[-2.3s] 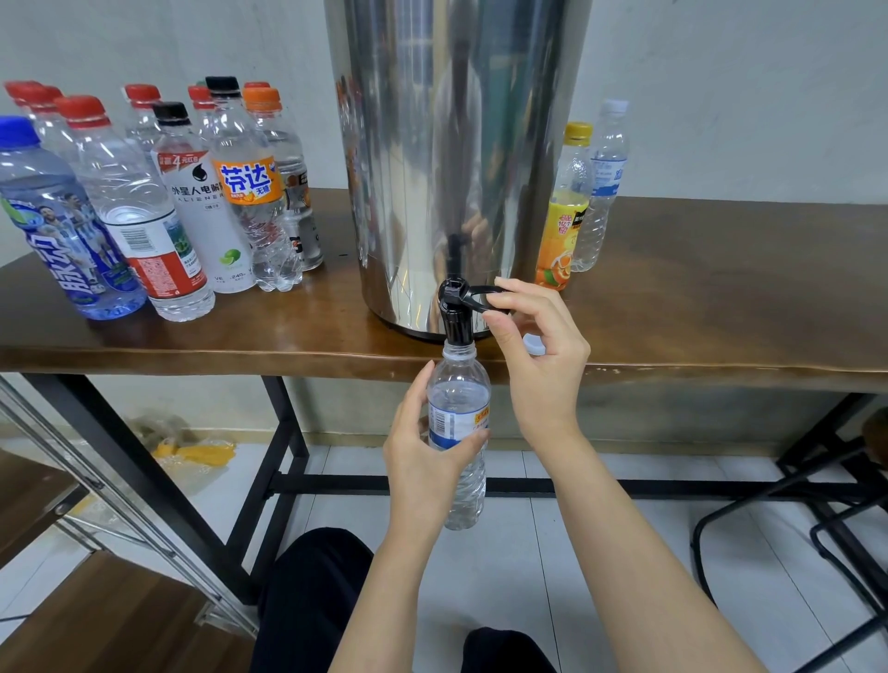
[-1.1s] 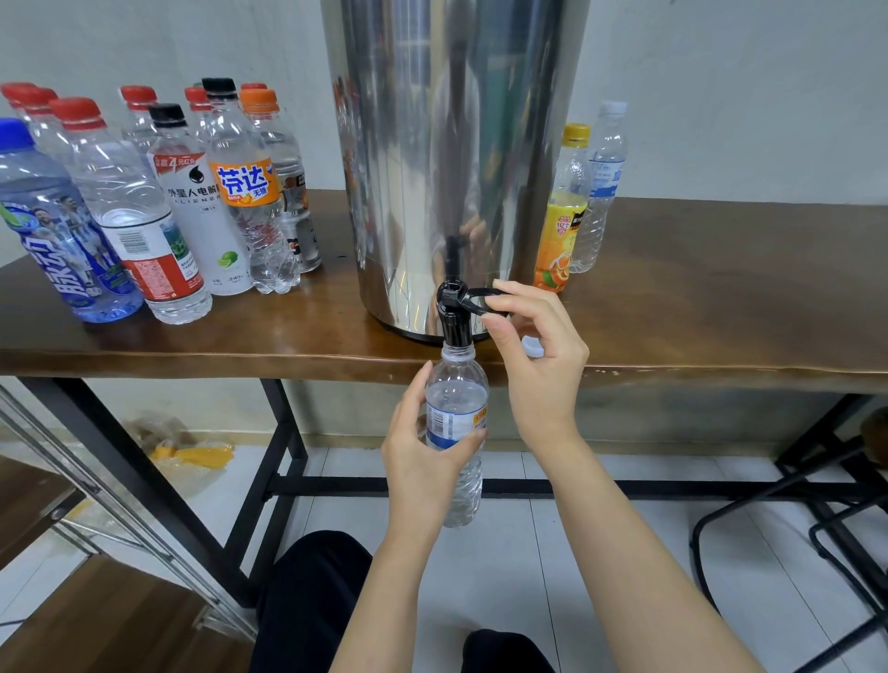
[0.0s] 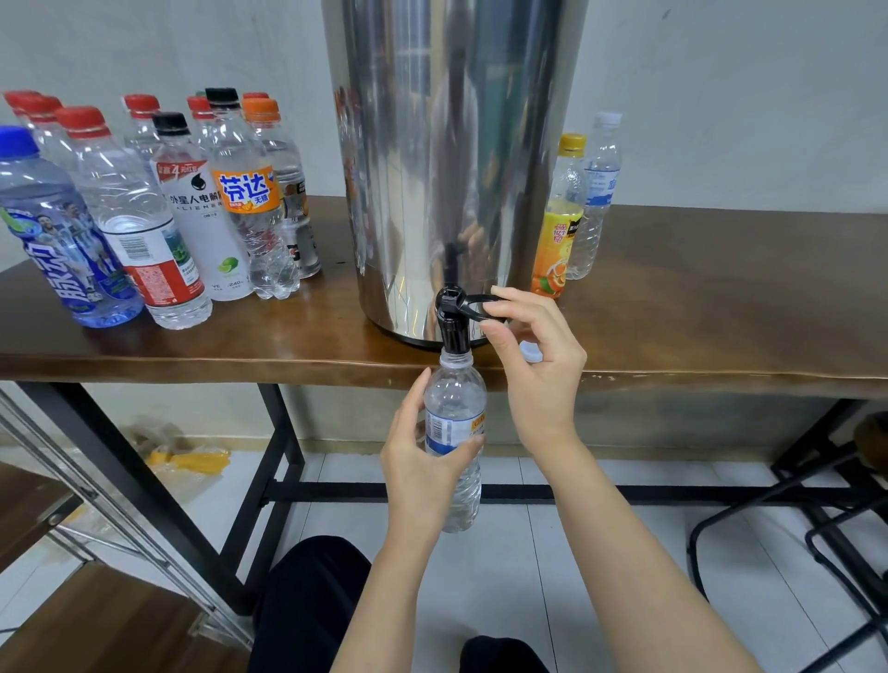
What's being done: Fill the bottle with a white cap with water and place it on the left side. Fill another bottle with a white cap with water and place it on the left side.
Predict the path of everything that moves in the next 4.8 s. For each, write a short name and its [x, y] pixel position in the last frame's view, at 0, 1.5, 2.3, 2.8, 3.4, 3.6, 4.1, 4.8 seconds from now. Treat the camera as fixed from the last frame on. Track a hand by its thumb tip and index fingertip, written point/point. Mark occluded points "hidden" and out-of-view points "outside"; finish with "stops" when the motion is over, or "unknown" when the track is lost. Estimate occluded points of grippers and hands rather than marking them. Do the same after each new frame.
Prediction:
clear bottle with blue, white and yellow label: [455, 437] [452, 440] [370, 426] [326, 417] [210, 266] [217, 249] [220, 229] [220, 229]
white bottle cap: [530, 351] [533, 349] [361, 321] [309, 320] [152, 137] [183, 142] [186, 131] [186, 131]
black dispenser tap lever: [479, 305] [445, 273] stops
left hand: [485, 439]/[431, 370] [480, 442]/[432, 371] [399, 433]/[337, 343] [349, 421]/[285, 337] [230, 256]/[120, 175] [241, 230]/[150, 167] [266, 302]/[171, 220] [233, 246]/[240, 226]
right hand: [489, 317]/[488, 302] [521, 348]/[526, 340] [358, 336]/[333, 312] [275, 315]/[291, 295] [263, 271]/[265, 234] [276, 298]/[279, 263] [277, 318]/[285, 301] [282, 310]/[278, 274]

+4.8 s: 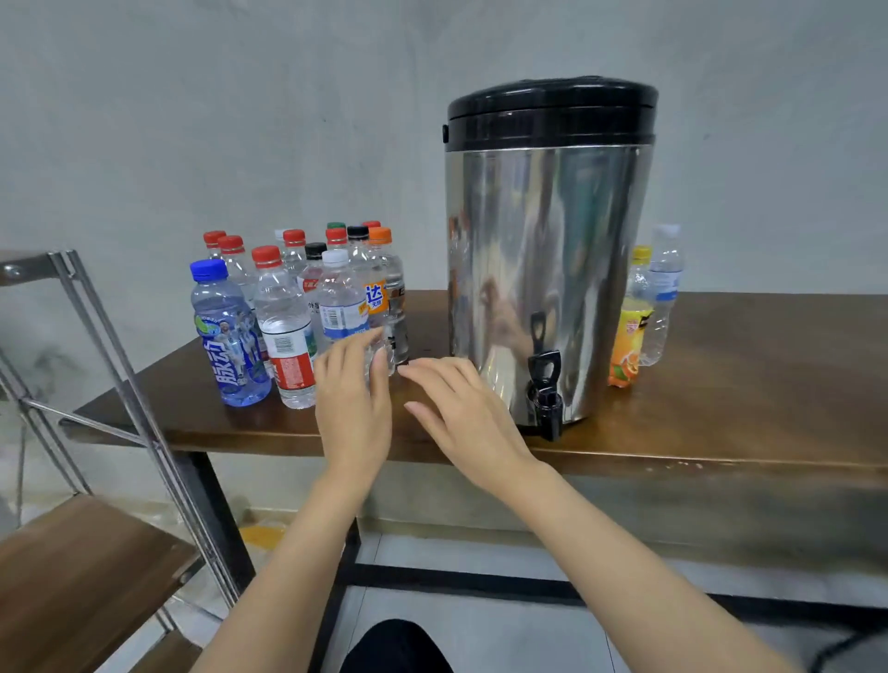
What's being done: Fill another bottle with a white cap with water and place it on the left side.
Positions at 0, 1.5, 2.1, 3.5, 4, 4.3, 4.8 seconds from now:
clear bottle with light blue label: [662, 297] [647, 298] [705, 315] [565, 561] [548, 524] stops
white bottle cap: [667, 232] [661, 232] [734, 236] [645, 424] [633, 434] stops
left hand: [376, 348]/[377, 331] [670, 387]/[663, 364] [707, 372]/[684, 338] [595, 570]/[556, 521] [581, 532]/[540, 488] [574, 530]/[528, 467] [574, 529]/[521, 456]
right hand: [410, 399]/[405, 368] [638, 344]/[661, 306] [688, 373]/[707, 332] [633, 432]/[627, 409] [622, 428]/[621, 400] [563, 366]/[562, 331] [535, 390]/[550, 359]

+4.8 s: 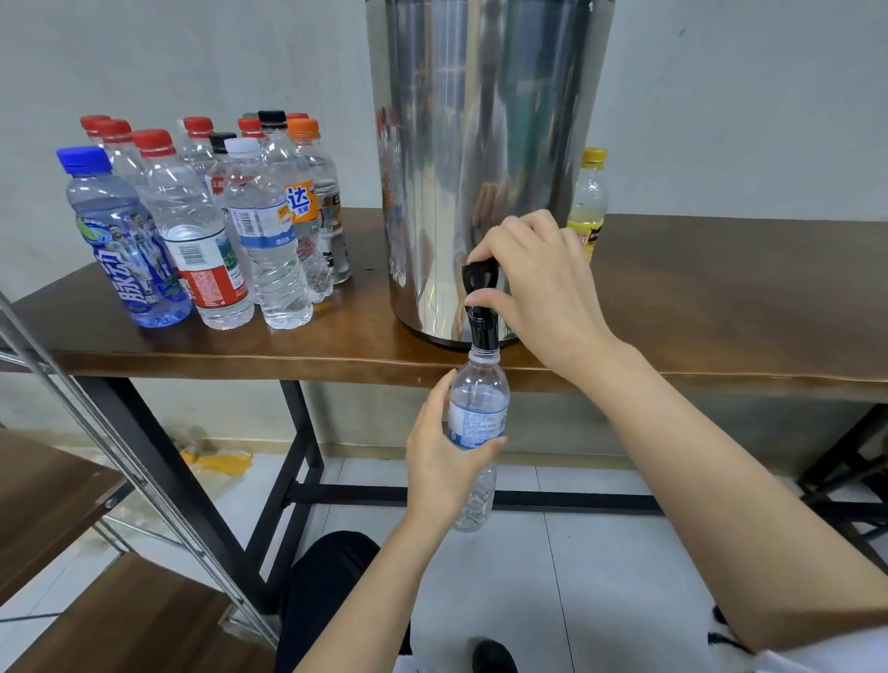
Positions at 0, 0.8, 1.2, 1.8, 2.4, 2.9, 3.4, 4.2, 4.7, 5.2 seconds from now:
black dispenser tap lever: [480, 276] [504, 321] [510, 301] stops
right hand: [469, 300]/[484, 265] [469, 325]/[507, 322] [516, 309]/[513, 303] [520, 307]/[517, 302] stops

